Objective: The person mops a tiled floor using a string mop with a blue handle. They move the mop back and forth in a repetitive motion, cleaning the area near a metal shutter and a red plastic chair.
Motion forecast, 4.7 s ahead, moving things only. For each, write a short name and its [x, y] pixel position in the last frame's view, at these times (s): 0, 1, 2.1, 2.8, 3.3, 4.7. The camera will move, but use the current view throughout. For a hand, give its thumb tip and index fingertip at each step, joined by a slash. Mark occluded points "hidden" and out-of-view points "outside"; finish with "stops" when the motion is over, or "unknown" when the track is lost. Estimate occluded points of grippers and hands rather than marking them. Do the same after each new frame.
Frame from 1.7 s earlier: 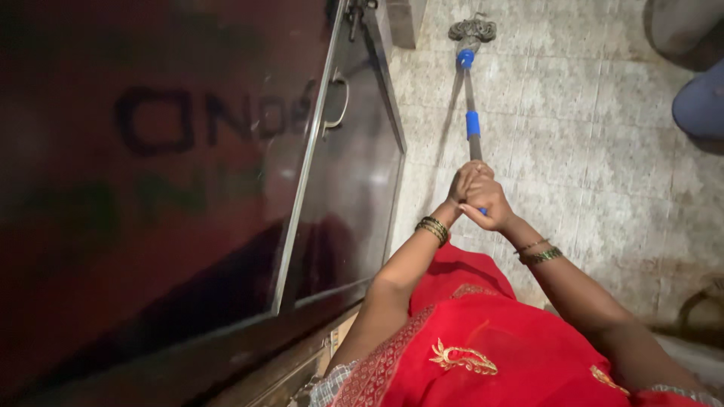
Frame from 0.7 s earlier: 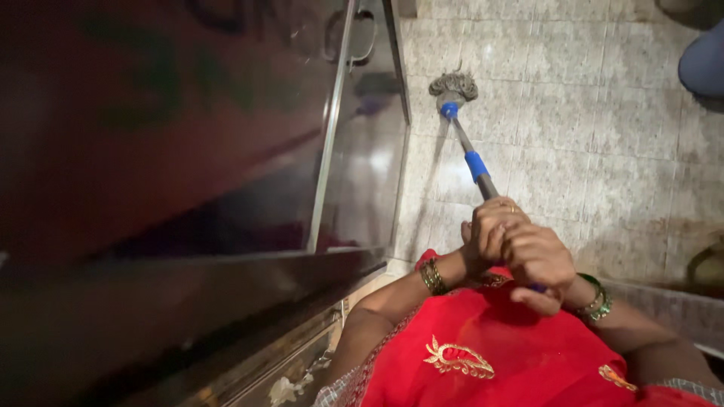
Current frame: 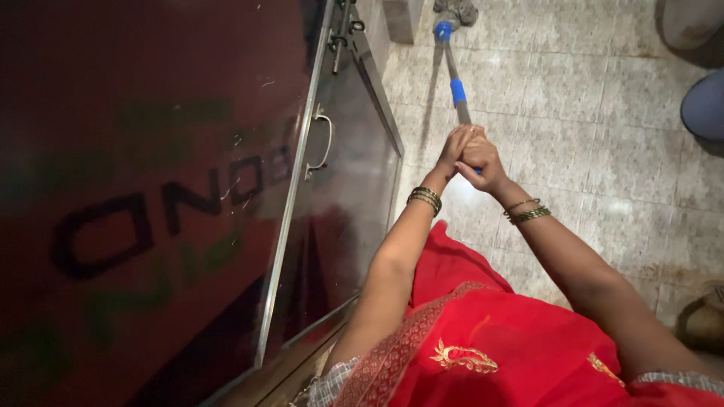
string mop with blue and steel handle: [455, 79] [462, 234] [494, 111] [478, 148] [466, 219] [512, 153]
left hand: [474, 137]/[478, 123] [483, 296]/[497, 306] [511, 161]/[516, 152] [505, 228]/[511, 216] [505, 283]/[504, 296] [557, 234]/[558, 232]
right hand: [457, 166]/[469, 169] [456, 371]/[476, 386] [496, 197]/[511, 202] [483, 248]/[492, 259] [464, 353]/[487, 363] [544, 255]/[553, 272]

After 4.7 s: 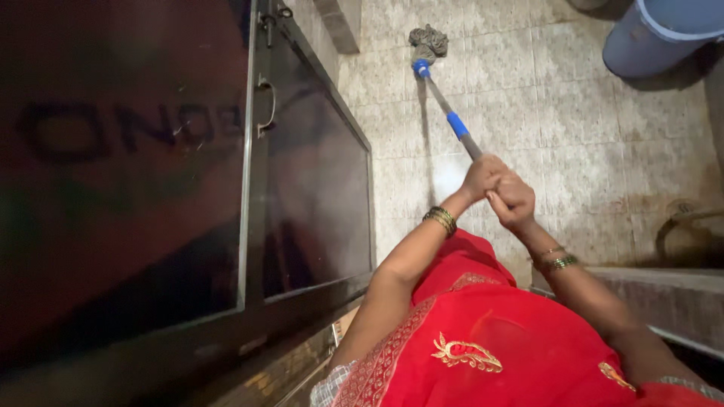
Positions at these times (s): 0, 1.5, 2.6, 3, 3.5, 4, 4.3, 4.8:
string mop with blue and steel handle: [448, 112] [505, 102] [475, 155] [473, 149] [507, 96] [504, 58] [502, 91] [487, 148]
left hand: [506, 177]/[507, 176] [543, 163]/[537, 171] [496, 233]/[504, 243] [515, 234]/[503, 243] [548, 164]/[541, 170] [518, 129]/[524, 128] [524, 166]/[519, 173] [512, 222]/[514, 220]
right hand: [491, 190]/[501, 202] [525, 172]/[531, 187] [473, 282]/[499, 285] [475, 262]/[498, 269] [527, 165]/[542, 182] [495, 139]/[508, 148] [495, 175]/[505, 186] [483, 239]/[496, 250]

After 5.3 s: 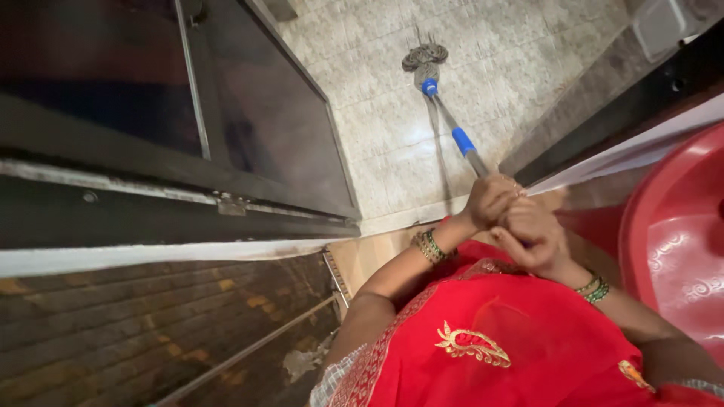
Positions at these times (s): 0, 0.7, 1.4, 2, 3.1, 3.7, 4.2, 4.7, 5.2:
string mop with blue and steel handle: [455, 128] [463, 94] [464, 11] [450, 87] [463, 10] [477, 10] [484, 84] [475, 82] [504, 15]
left hand: [517, 195]/[518, 189] [502, 162]/[503, 165] [487, 71]/[494, 72] [506, 154]/[501, 164] [487, 65]/[494, 68] [513, 88]/[510, 97] [519, 167]/[519, 171] [487, 167]/[491, 160] [517, 84]/[522, 68]
right hand: [495, 230]/[513, 241] [485, 189]/[495, 195] [471, 85]/[482, 91] [485, 186]/[497, 191] [462, 75]/[476, 81] [491, 99]/[492, 101] [494, 184]/[500, 196] [457, 195]/[472, 195] [492, 81]/[501, 90]

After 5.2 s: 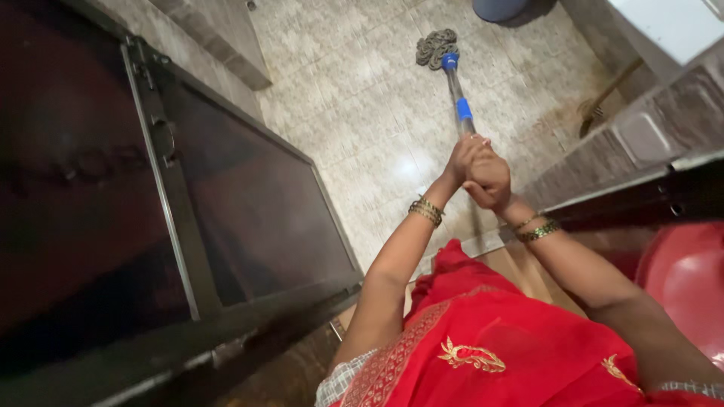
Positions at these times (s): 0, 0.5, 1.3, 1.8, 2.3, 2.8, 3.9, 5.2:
string mop with blue and steel handle: [460, 99] [461, 77] [423, 229] [412, 228] [400, 130] [392, 152] [376, 267] [358, 233]
left hand: [488, 152]/[490, 138] [487, 142]/[486, 131] [466, 292]/[465, 289] [447, 270]/[460, 274] [430, 175]/[427, 169] [401, 221]/[407, 216] [413, 329]/[418, 322] [389, 290]/[392, 279]
right hand: [461, 181]/[473, 185] [454, 171]/[470, 174] [448, 371]/[467, 361] [447, 362]/[458, 351] [405, 211]/[418, 208] [393, 272]/[405, 264] [408, 401]/[428, 385] [376, 345]/[388, 340]

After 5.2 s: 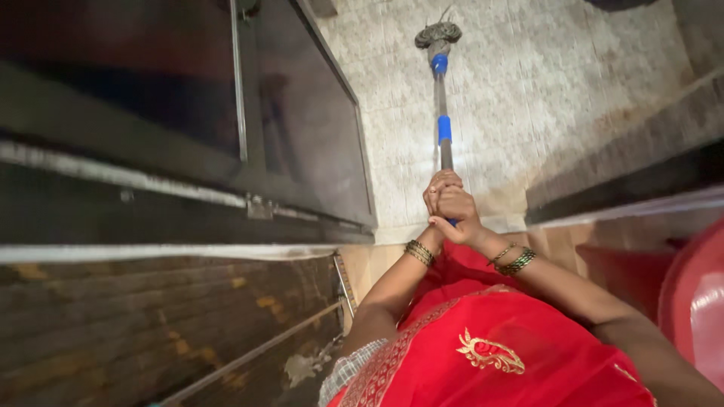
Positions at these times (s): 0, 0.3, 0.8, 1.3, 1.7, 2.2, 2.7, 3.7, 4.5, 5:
string mop with blue and steel handle: [443, 114] [446, 173] [458, 164] [435, 56] [422, 81] [419, 172] [412, 185] [382, 107] [389, 258] [382, 179]
left hand: [448, 187]/[452, 181] [465, 240]/[478, 239] [517, 226]/[512, 227] [472, 99]/[473, 94] [464, 156]/[462, 154] [482, 241]/[484, 241] [483, 253]/[494, 242] [443, 174]/[442, 175] [467, 320]/[476, 301] [444, 246]/[458, 229]
right hand: [432, 218]/[444, 218] [464, 306]/[479, 295] [529, 301]/[527, 283] [450, 109]/[463, 114] [448, 169]/[447, 173] [481, 289]/[494, 288] [491, 306]/[499, 291] [422, 203]/[436, 208] [456, 383]/[473, 380] [441, 289]/[456, 278]

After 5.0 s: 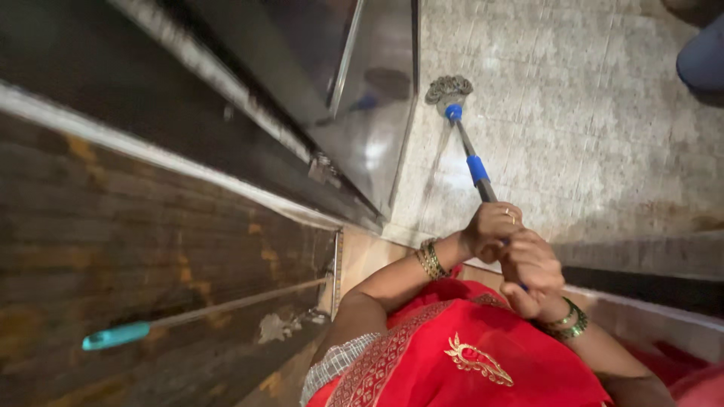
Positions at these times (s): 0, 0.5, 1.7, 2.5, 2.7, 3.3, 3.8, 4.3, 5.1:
string mop with blue and steel handle: [472, 157] [481, 57] [478, 212] [520, 75] [515, 80] [525, 183] [520, 193] [562, 102] [528, 174]
left hand: [507, 246]/[521, 236] [507, 123]/[511, 110] [519, 306]/[523, 302] [546, 142]/[550, 131] [549, 151]/[546, 155] [584, 286]/[582, 283] [535, 292]/[544, 293] [561, 157]/[568, 150] [561, 278]/[545, 280]
right hand: [503, 283]/[515, 279] [492, 132]/[500, 144] [492, 359]/[508, 358] [543, 146]/[543, 158] [548, 166]/[537, 177] [585, 310]/[578, 331] [506, 327]/[520, 326] [548, 155]/[553, 174] [543, 292]/[535, 306]

